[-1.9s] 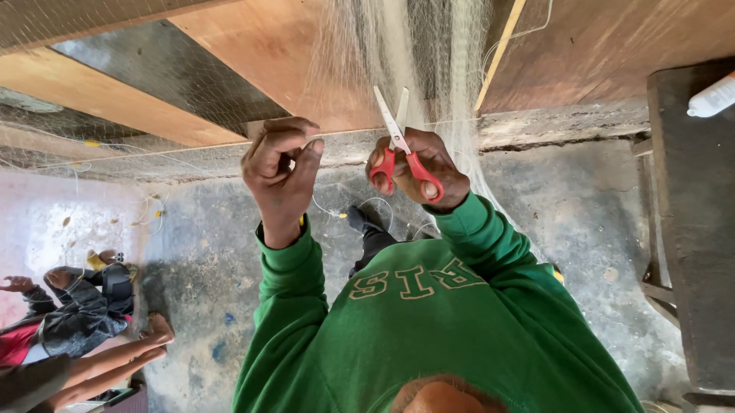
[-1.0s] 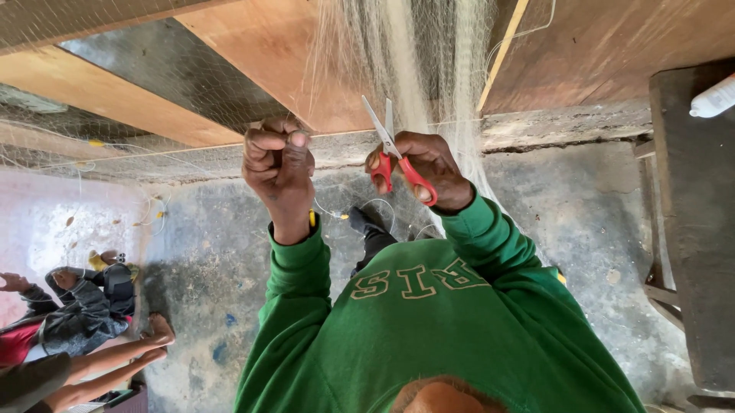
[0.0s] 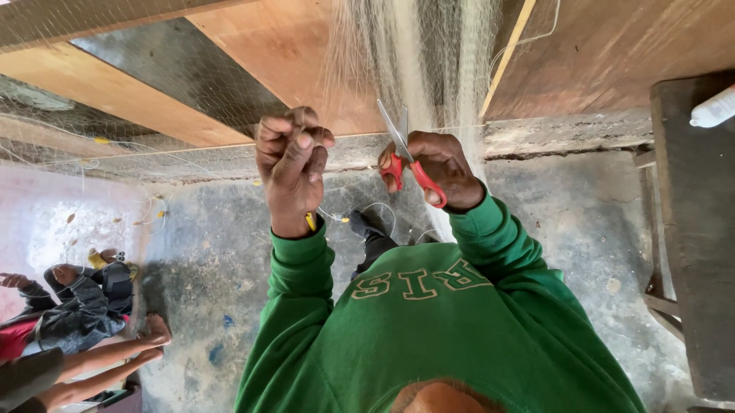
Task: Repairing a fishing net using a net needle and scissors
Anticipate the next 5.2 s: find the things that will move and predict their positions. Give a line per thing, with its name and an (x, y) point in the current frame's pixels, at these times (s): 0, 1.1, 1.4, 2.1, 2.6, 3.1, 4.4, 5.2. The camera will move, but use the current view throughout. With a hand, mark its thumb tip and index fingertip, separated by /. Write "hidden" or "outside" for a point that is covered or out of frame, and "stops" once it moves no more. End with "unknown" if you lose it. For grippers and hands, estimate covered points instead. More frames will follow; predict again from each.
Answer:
red-handled scissors: (404, 155) (422, 137) (424, 140) (426, 140) (407, 136) (400, 140) (393, 169) (358, 198)
yellow net needle: (311, 221) (322, 209) (333, 208) (327, 206) (288, 186) (269, 181) (211, 209) (234, 214)
white fishing net: (416, 71) (427, 75) (429, 80) (418, 81) (377, 70) (361, 67) (359, 116) (350, 137)
left hand: (304, 137)/(288, 132) (342, 139)/(341, 118) (354, 142)/(355, 121) (356, 142)/(361, 117) (333, 127)/(343, 105) (314, 123)/(325, 100) (200, 131)/(192, 110) (220, 133)/(221, 116)
right hand: (429, 208)/(396, 166) (433, 138)/(435, 119) (436, 136)/(436, 121) (441, 130)/(439, 120) (422, 130)/(416, 117) (393, 139)/(404, 124) (374, 219)/(383, 155) (352, 208)/(373, 181)

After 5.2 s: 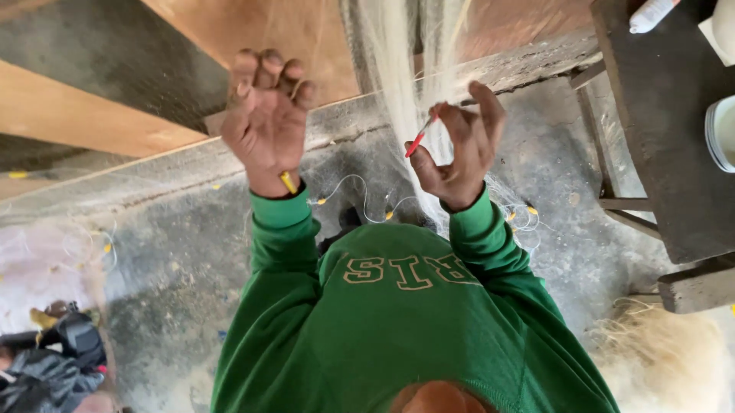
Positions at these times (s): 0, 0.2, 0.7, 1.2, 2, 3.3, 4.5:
red-handled scissors: (421, 133) (399, 148) (606, 97) (358, 134) hidden (266, 180) (295, 163)
yellow net needle: (288, 182) (297, 179) (289, 170) (340, 162) hidden (288, 177) hidden
white fishing net: (408, 63) (395, 70) (382, 75) (402, 63) (426, 58) (423, 41) (413, 71)
left hand: (253, 89)/(254, 66) (265, 85)/(273, 69) (270, 77)/(276, 61) (359, 59)/(356, 48) (358, 63)/(361, 43) (271, 77)/(255, 60) (323, 61)/(303, 39)
right hand: (418, 144)/(435, 110) (412, 136)/(414, 127) (555, 104)/(588, 89) (371, 123)/(361, 118) (309, 186)/(316, 165) (380, 110)/(371, 94) (311, 167)/(324, 153)

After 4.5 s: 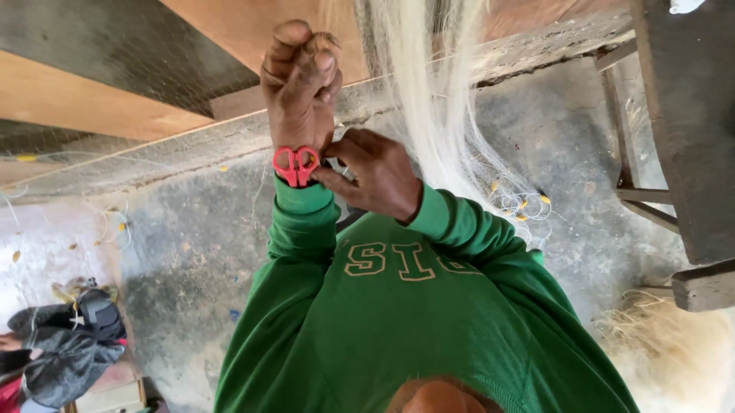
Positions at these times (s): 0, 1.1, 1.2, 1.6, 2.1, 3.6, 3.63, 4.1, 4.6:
red-handled scissors: (296, 169) (305, 179) (308, 181) (313, 185) (314, 188) (276, 174) (276, 174) (269, 172) (316, 176)
yellow net needle: hidden (357, 59) (345, 64) (340, 74) (344, 67) (391, 66) (387, 73) (527, 72) (453, 54)
white fishing net: (427, 69) (442, 24) (441, 24) (439, 29) (435, 34) (440, 17) (439, 17) (440, 47) (457, 4)
left hand: (327, 57)/(305, 32) (326, 89)/(325, 69) (332, 98)/(335, 64) (351, 100)/(353, 74) (364, 91)/(357, 109) (300, 82)/(301, 90) (299, 82)/(301, 91) (285, 79)/(281, 87) (343, 74)/(322, 58)
right hand: (314, 171)/(328, 156) (376, 91)/(370, 52) (366, 95)/(362, 53) (366, 97)/(358, 63) (371, 95)/(361, 54) (384, 71)/(379, 71) (380, 76)/(377, 74) (513, 71)/(522, 87) (456, 67)/(472, 49)

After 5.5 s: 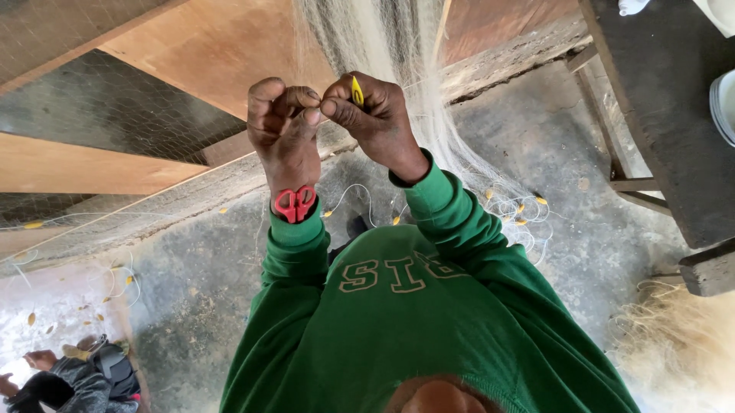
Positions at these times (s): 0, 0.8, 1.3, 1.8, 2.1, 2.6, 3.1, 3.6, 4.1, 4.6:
red-handled scissors: (294, 205) (295, 205) (286, 205) (289, 199) (284, 193) (272, 187) (284, 197) (290, 203) (287, 207) (290, 198)
yellow net needle: (357, 93) (394, 91) (459, 84) (496, 86) (506, 87) (509, 92) (491, 80) (367, 97) (304, 99) (310, 105)
white fishing net: (390, 57) (394, 53) (388, 66) (391, 69) (390, 66) (386, 62) (385, 61) (379, 41) (372, 32) (374, 27)
left hand: (314, 113)/(281, 87) (305, 105)/(275, 99) (300, 105)/(271, 100) (305, 99)/(275, 95) (304, 95)/(273, 91) (292, 91)/(264, 88) (292, 99)/(262, 107) (297, 106)/(268, 119) (298, 113)/(268, 126) (299, 103)/(274, 121)
right hand: (324, 105)/(326, 110) (361, 102)/(367, 116) (425, 90)/(427, 90) (465, 85)/(470, 94) (474, 84)/(479, 94) (476, 91)/(483, 103) (504, 77)/(465, 74) (370, 100)/(362, 96) (308, 98)/(308, 102) (313, 102)/(304, 97)

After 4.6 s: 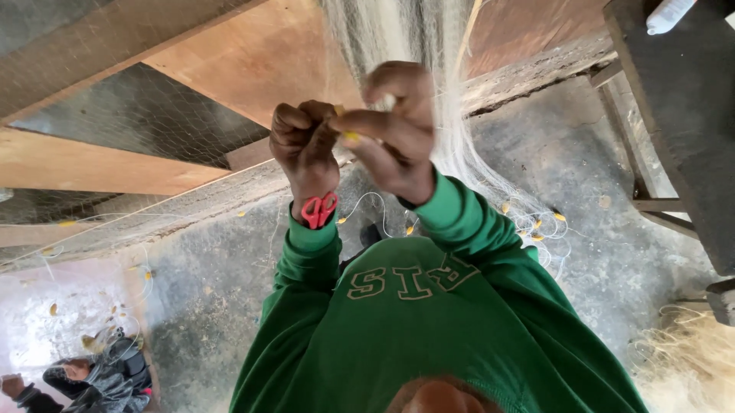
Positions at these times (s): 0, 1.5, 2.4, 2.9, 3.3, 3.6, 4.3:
red-handled scissors: (318, 211) (288, 220) (277, 205) (277, 199) (281, 197) (283, 204) (306, 210)
yellow net needle: (347, 128) (457, 192) (357, 130) (386, 123) (539, 194) (395, 180) hidden
white fishing net: (408, 52) (405, 80) (416, 62) (411, 53) (410, 68) (418, 77) (416, 80)
left hand: (331, 122)/(307, 138) (306, 122)/(276, 138) (293, 121)/(267, 128) (298, 113)/(268, 122) (302, 110)/(275, 124) (303, 113)/(269, 122) (324, 117)/(289, 131)
right hand: (350, 126)/(342, 120) (435, 185)/(424, 187) (359, 133)/(366, 123) (388, 120)/(372, 119) (506, 199)/(502, 207) (392, 186)/(384, 169) (396, 176)/(394, 179)

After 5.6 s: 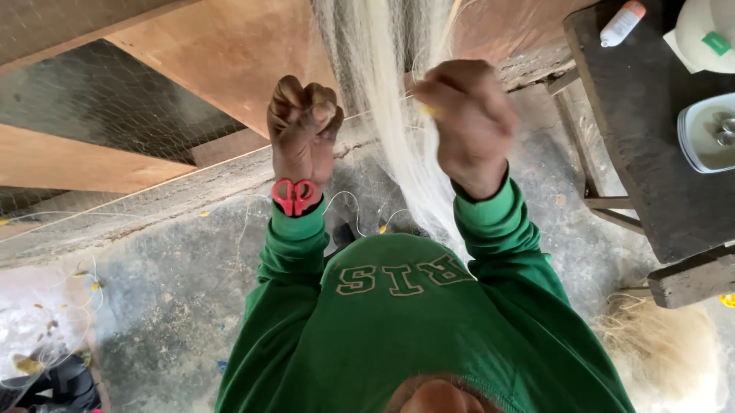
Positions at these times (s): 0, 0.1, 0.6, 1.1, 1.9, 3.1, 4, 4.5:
red-handled scissors: (294, 198) (291, 200) (296, 200) (293, 202) (290, 194) (289, 220) (279, 204) (274, 210)
yellow net needle: (428, 110) (392, 104) (339, 125) (470, 157) (409, 259) (319, 130) (448, 172) (473, 111)
white fishing net: (388, 78) (388, 69) (394, 60) (395, 80) (401, 79) (390, 62) (401, 89) (406, 84)
left hand: (329, 107)/(300, 117) (326, 110)/(299, 116) (331, 108)/(298, 117) (322, 107)/(295, 114) (321, 104)/(289, 103) (224, 173)/(300, 132) (309, 116)/(292, 110) (308, 124)/(290, 111)
right hand: (434, 88)/(421, 96) (398, 84)/(400, 91) (349, 115)/(354, 115) (449, 168)/(435, 160) (393, 259)/(367, 261) (328, 129)/(325, 126) (425, 187)/(421, 184) (447, 124)/(436, 108)

